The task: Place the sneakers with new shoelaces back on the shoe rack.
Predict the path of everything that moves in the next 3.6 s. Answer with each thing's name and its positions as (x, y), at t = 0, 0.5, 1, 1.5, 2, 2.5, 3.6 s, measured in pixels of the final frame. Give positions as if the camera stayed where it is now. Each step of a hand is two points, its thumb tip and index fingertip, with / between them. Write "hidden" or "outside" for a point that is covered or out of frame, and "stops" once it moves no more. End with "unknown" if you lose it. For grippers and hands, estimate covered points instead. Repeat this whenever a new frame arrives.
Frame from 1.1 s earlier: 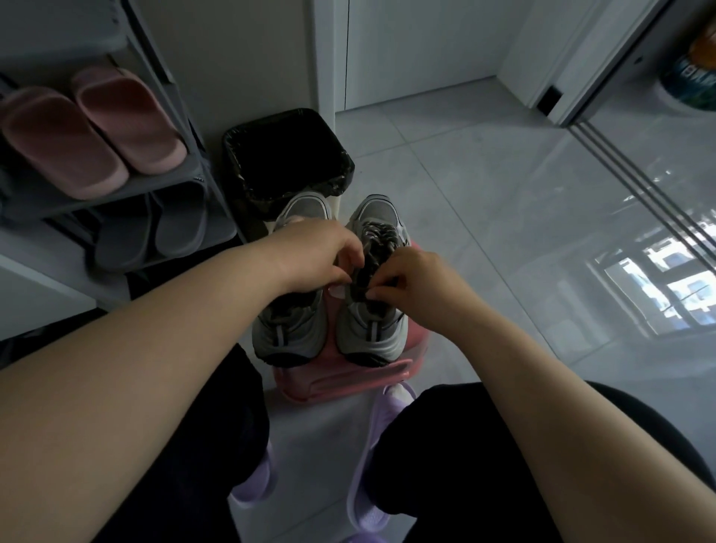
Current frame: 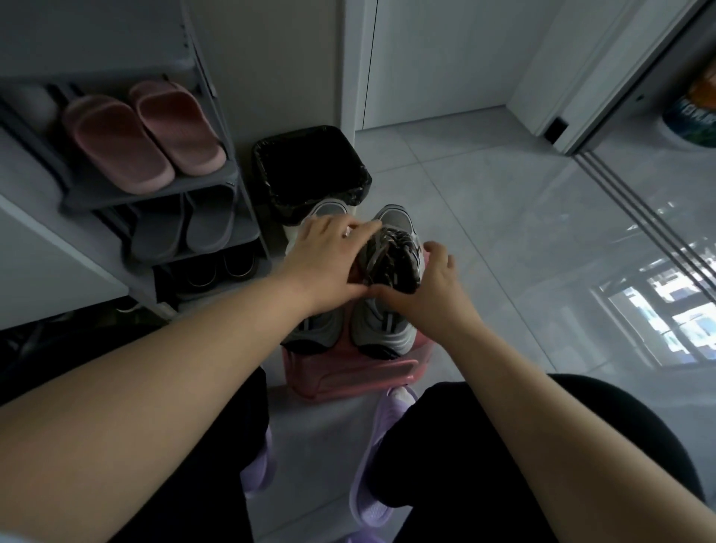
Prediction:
grey and silver sneaker: (318, 293) (320, 267) (299, 232) (149, 86) outside outside outside
grey and silver sneaker: (389, 280) (389, 271) (374, 223) (261, 56) outside outside outside
left hand: (378, 287)/(380, 217) (349, 320)/(287, 256) (319, 268)/(268, 222) (148, 94)/(81, 23) outside outside (32, 6)/outside
right hand: (369, 291)/(421, 246) (344, 326)/(408, 274) (345, 281)/(396, 225) (236, 91)/(257, 18) outside outside (37, 10)/outside

